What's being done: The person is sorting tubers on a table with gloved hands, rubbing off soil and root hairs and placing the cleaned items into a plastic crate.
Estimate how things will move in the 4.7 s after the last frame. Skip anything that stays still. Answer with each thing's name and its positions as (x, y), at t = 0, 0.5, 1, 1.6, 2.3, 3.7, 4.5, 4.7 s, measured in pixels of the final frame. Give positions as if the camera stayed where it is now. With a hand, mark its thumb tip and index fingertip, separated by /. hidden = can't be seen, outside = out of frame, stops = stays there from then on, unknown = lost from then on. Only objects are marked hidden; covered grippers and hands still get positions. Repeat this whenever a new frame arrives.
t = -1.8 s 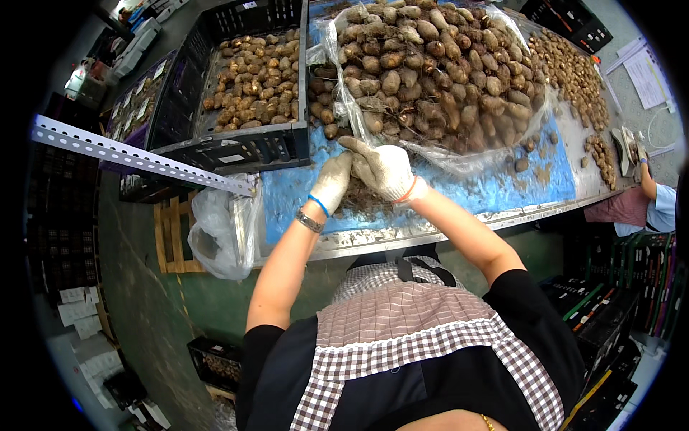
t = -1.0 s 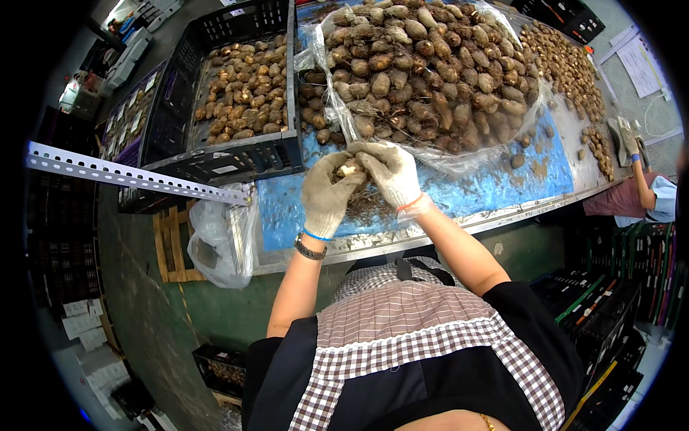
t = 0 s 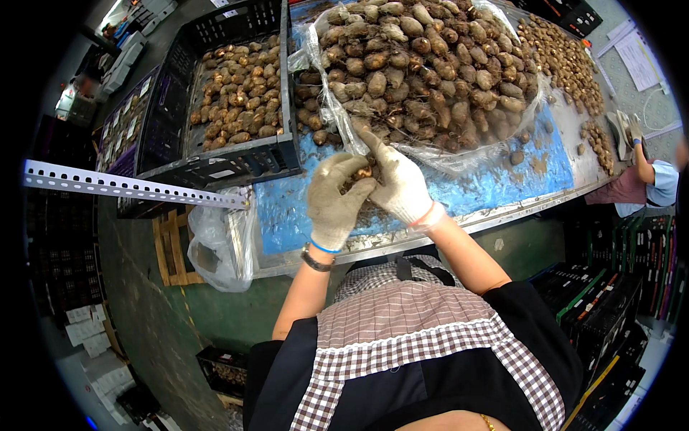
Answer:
small brown taro tuber with pale tip: (363, 172) (369, 170) (362, 165) (373, 166) (379, 168) (564, 151) stops
left hand: (367, 178)/(360, 163) (346, 163)/(354, 164) (341, 173)/(356, 158) (365, 169)/(357, 152) (381, 177)/(371, 156) (350, 171)/(337, 170) (347, 171)/(349, 161) (340, 168)/(354, 161)
right hand: (366, 181)/(366, 133) (368, 186)/(364, 153) (377, 165)/(371, 168) (382, 168)/(379, 133) (385, 182)/(394, 134) (535, 172)/(524, 161) (365, 167)/(355, 155) (370, 154)/(367, 144)

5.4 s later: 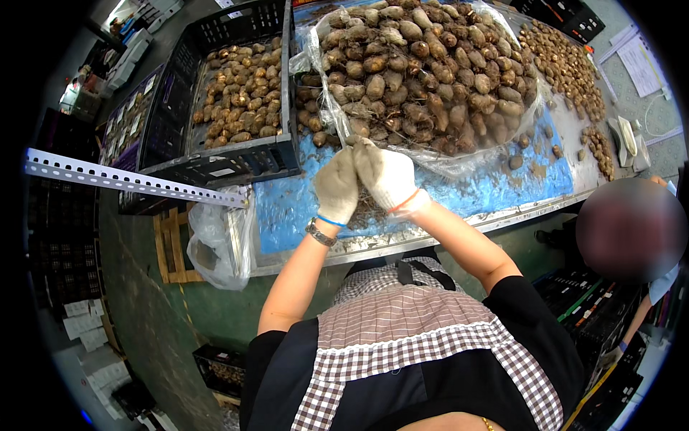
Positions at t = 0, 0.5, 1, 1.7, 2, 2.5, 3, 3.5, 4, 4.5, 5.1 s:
larger brown taro tuber with orange tip: (362, 169) (367, 169) (364, 174) (378, 170) (376, 151) (368, 153) (361, 156) (381, 158) (382, 165) (381, 166) (396, 164)
left hand: (352, 153)/(353, 157) (378, 167)/(363, 163) (356, 154)/(364, 173) (370, 152)/(380, 173) (354, 144)/(377, 156) (344, 151)/(368, 152) (338, 153)/(365, 158) (374, 168)/(367, 148) (360, 145)/(372, 148) (356, 149)/(365, 149) (406, 171)/(398, 145)
right hand: (352, 158)/(358, 149) (365, 147)/(352, 162) (367, 155)/(358, 135) (380, 157)/(373, 138) (384, 150)/(382, 126) (394, 152)/(392, 131) (391, 169)/(388, 150) (384, 164)/(390, 132) (386, 181)/(399, 137) (388, 183)/(395, 136) (404, 171)/(407, 125)

